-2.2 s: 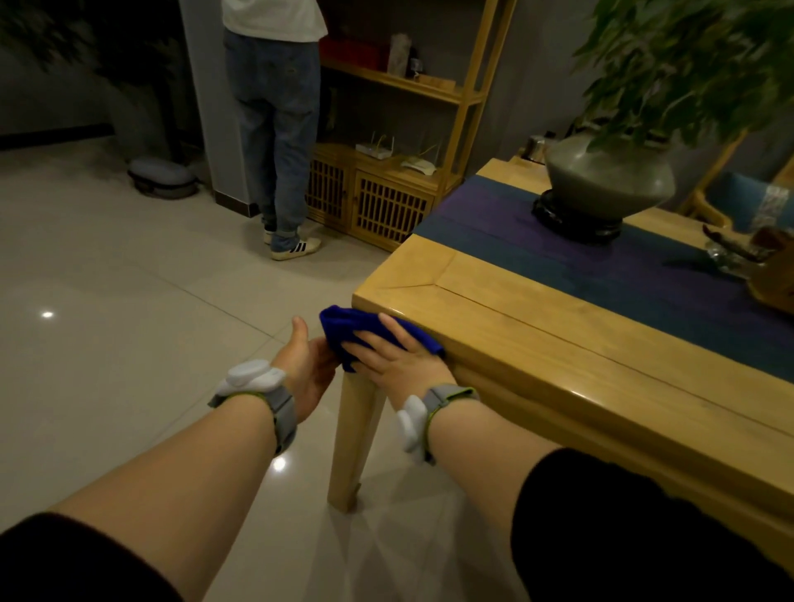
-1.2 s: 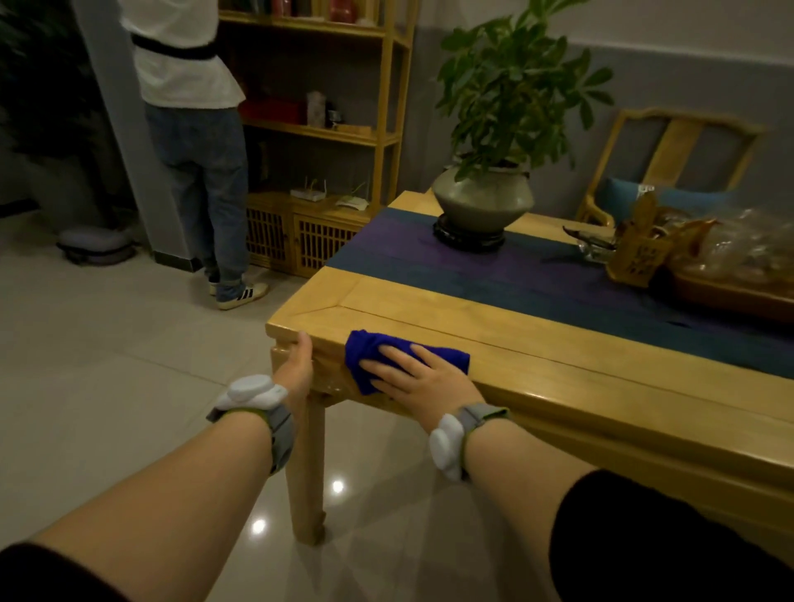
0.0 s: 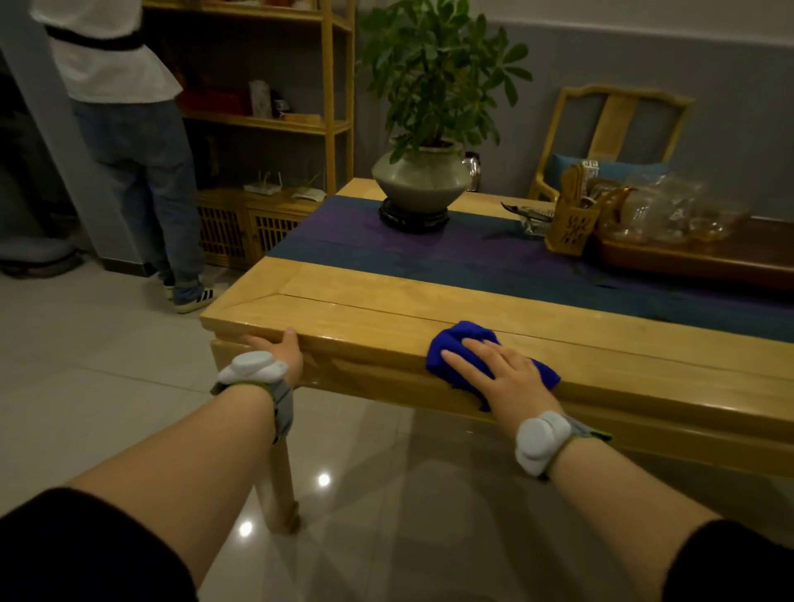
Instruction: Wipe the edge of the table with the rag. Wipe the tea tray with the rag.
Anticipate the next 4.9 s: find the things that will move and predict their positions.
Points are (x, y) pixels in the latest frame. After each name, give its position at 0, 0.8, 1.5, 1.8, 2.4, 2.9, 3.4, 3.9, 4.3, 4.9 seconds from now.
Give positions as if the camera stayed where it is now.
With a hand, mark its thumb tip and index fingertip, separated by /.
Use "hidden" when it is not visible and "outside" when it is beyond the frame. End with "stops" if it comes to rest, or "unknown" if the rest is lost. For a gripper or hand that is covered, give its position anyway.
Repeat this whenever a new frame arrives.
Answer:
blue rag: (484, 361) (506, 362) (523, 366) (505, 361) (493, 367) (531, 377) (594, 387) (580, 381) (539, 372) (615, 384)
left hand: (285, 328)/(236, 339) (389, 343)/(372, 311) (401, 348)/(389, 325) (390, 356)/(394, 322) (400, 349)/(389, 327) (391, 353)/(389, 326) (372, 377)/(397, 337) (357, 392)/(398, 337) (358, 387)/(398, 337) (459, 321)/(448, 305)
right hand: (492, 397)/(451, 345) (465, 364)/(473, 328) (489, 360)/(495, 335) (493, 365)/(489, 334) (474, 373)/(470, 337) (508, 379)/(509, 346) (589, 391)/(586, 354) (575, 375)/(571, 346) (509, 376)/(516, 341) (616, 361)/(594, 329)

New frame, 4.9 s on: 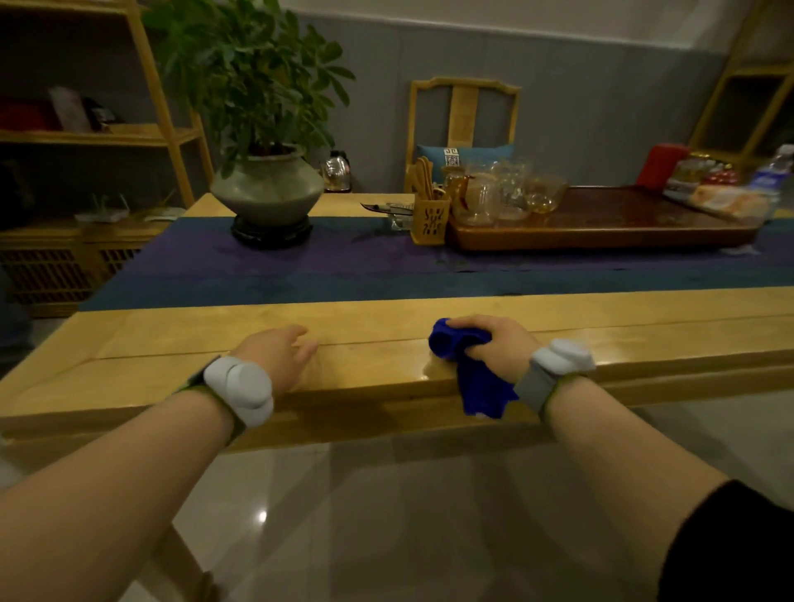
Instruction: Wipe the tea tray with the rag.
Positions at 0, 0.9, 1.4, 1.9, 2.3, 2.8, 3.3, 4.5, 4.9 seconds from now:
blue rag: (473, 365) (392, 185) (498, 140) (537, 178) (561, 183) (537, 226) (500, 213) (500, 241) (514, 237)
left hand: (316, 341)/(307, 324) (383, 140)/(397, 126) (431, 107)/(443, 87) (524, 143)/(520, 147) (527, 172)/(526, 172) (462, 227)/(458, 229) (445, 240)/(441, 244) (477, 224)/(450, 225) (504, 196)/(493, 206)
right hand: (469, 344)/(447, 318) (419, 176)/(416, 173) (519, 93)/(525, 93) (538, 137)/(544, 145) (560, 174)/(561, 173) (536, 204)/(528, 215) (483, 193)/(488, 188) (514, 238)/(493, 231) (501, 224)/(497, 221)

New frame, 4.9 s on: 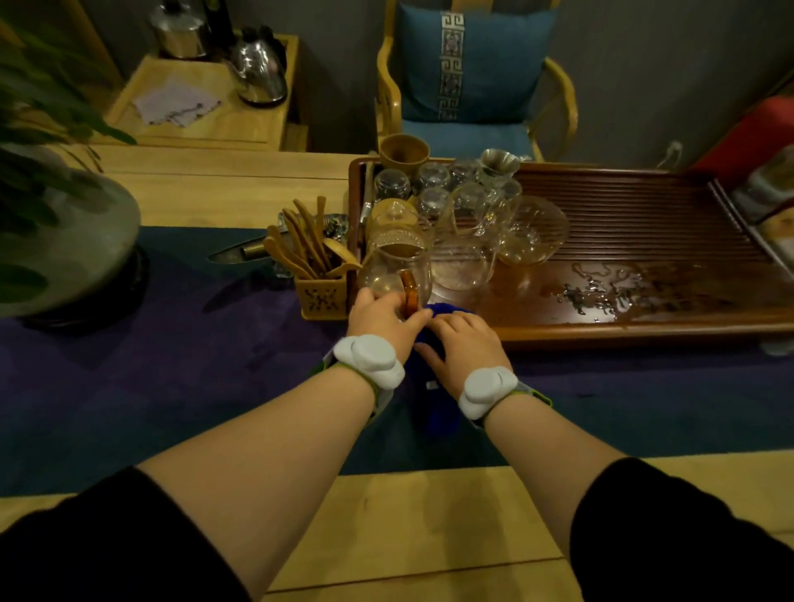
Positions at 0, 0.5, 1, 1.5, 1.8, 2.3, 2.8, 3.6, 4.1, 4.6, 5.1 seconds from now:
blue rag: (437, 362) (435, 343) (437, 341) (456, 339) (479, 348) (469, 342) (437, 336) (492, 338) (496, 336) (511, 334) (513, 330)
left hand: (429, 308)/(413, 310) (370, 297)/(355, 287) (377, 326)/(349, 309) (374, 330)/(348, 310) (373, 329)/(350, 308) (373, 330)/(346, 309) (372, 330)/(346, 308) (380, 355)/(349, 345) (439, 358)/(433, 314) (435, 359)/(426, 330) (434, 353)/(426, 333)
right hand: (420, 340)/(424, 316) (419, 343)/(417, 311) (425, 351)/(418, 319) (461, 346)/(454, 311) (483, 340)/(483, 309) (461, 345)/(467, 304) (449, 349)/(441, 309) (481, 359)/(473, 311) (512, 349)/(487, 310) (523, 362)/(497, 298) (514, 328)/(499, 287)

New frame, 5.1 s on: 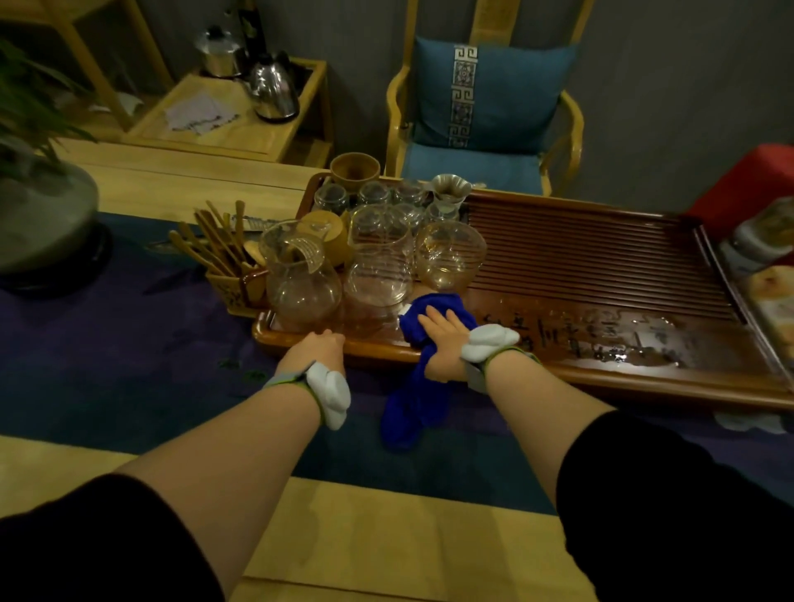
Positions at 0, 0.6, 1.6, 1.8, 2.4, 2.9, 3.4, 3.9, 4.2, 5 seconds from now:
blue rag: (428, 354) (447, 354) (407, 357) (440, 361) (438, 338) (477, 359) (483, 358) (475, 356) (494, 353) (488, 355)
left hand: (332, 363)/(335, 343) (330, 359)/(335, 341) (334, 365)/(334, 341) (334, 367)/(338, 341) (340, 360)/(338, 343) (362, 377)/(379, 335) (363, 375)/(377, 338) (364, 368)/(375, 336) (364, 371)/(373, 336) (422, 372)/(423, 330)
right hand: (427, 351)/(423, 309) (462, 382)/(447, 319) (422, 379)/(400, 338) (466, 383)/(447, 329) (430, 372)/(448, 333) (483, 380)/(478, 331) (488, 376)/(481, 336) (476, 387)/(468, 337) (485, 380)/(482, 339) (512, 396)/(469, 348)

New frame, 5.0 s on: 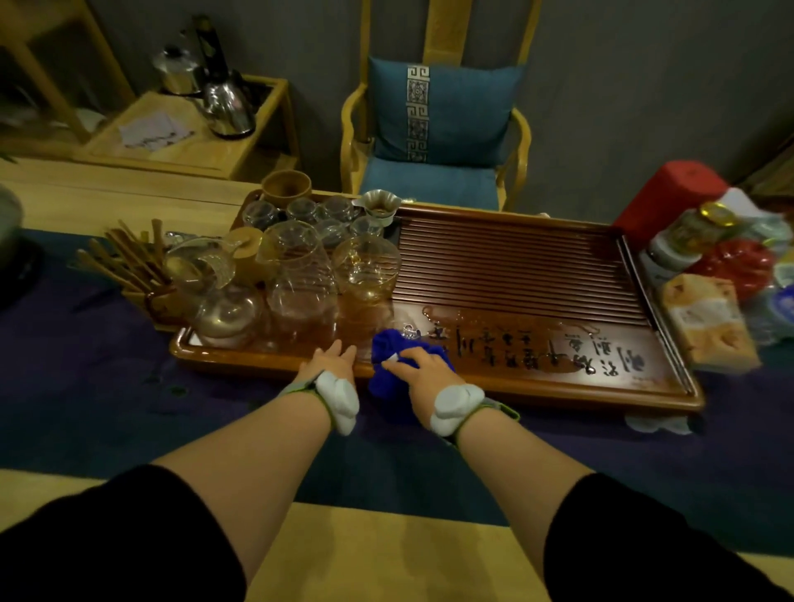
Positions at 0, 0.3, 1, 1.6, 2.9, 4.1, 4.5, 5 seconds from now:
blue rag: (402, 365) (430, 355) (431, 322) (437, 324) (449, 350) (471, 366) (453, 364) (490, 365)
right hand: (423, 404)/(385, 359) (439, 377)/(420, 340) (417, 351)/(408, 315) (409, 342)/(413, 309) (436, 373)/(432, 338) (478, 397)/(454, 355) (448, 393)/(435, 348) (464, 399)/(471, 353)

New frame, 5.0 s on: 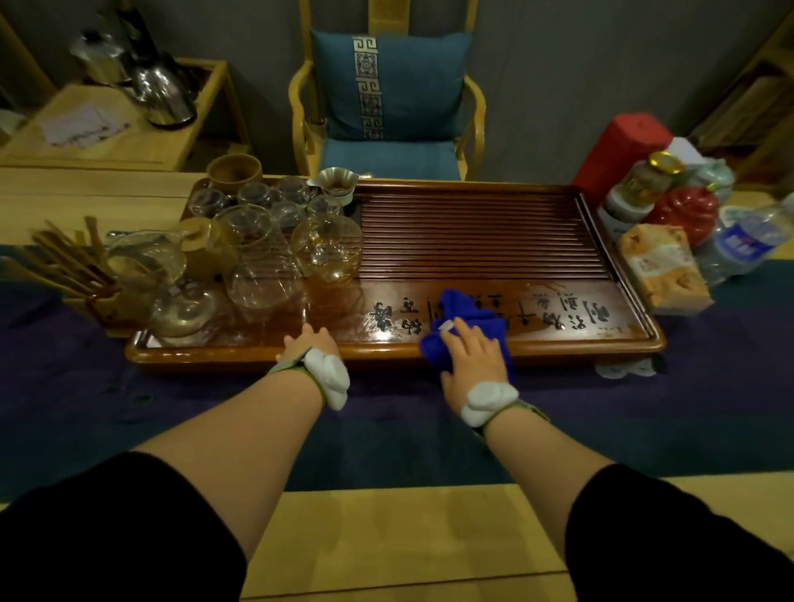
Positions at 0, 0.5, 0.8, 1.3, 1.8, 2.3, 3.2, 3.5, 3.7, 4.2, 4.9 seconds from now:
blue rag: (464, 333) (494, 335) (429, 335) (459, 331) (487, 325) (516, 302) (471, 292) (508, 279) (476, 292) (495, 301) (497, 323)
left hand: (320, 362)/(316, 327) (322, 363)/(315, 330) (321, 361)/(317, 334) (326, 373)/(316, 333) (413, 345)/(400, 310) (420, 343)/(401, 311) (430, 339)/(406, 308) (423, 346)/(408, 312) (425, 342)/(403, 311) (419, 346)/(399, 312) (412, 347)/(399, 315)
right hand: (442, 369)/(444, 323) (476, 352)/(478, 323) (411, 354)/(406, 327) (452, 352)/(440, 323) (479, 348)/(466, 320) (498, 320)/(496, 291) (458, 306)/(452, 277) (486, 291)/(491, 264) (459, 315)/(458, 283) (472, 321)/(475, 288) (475, 347)/(477, 313)

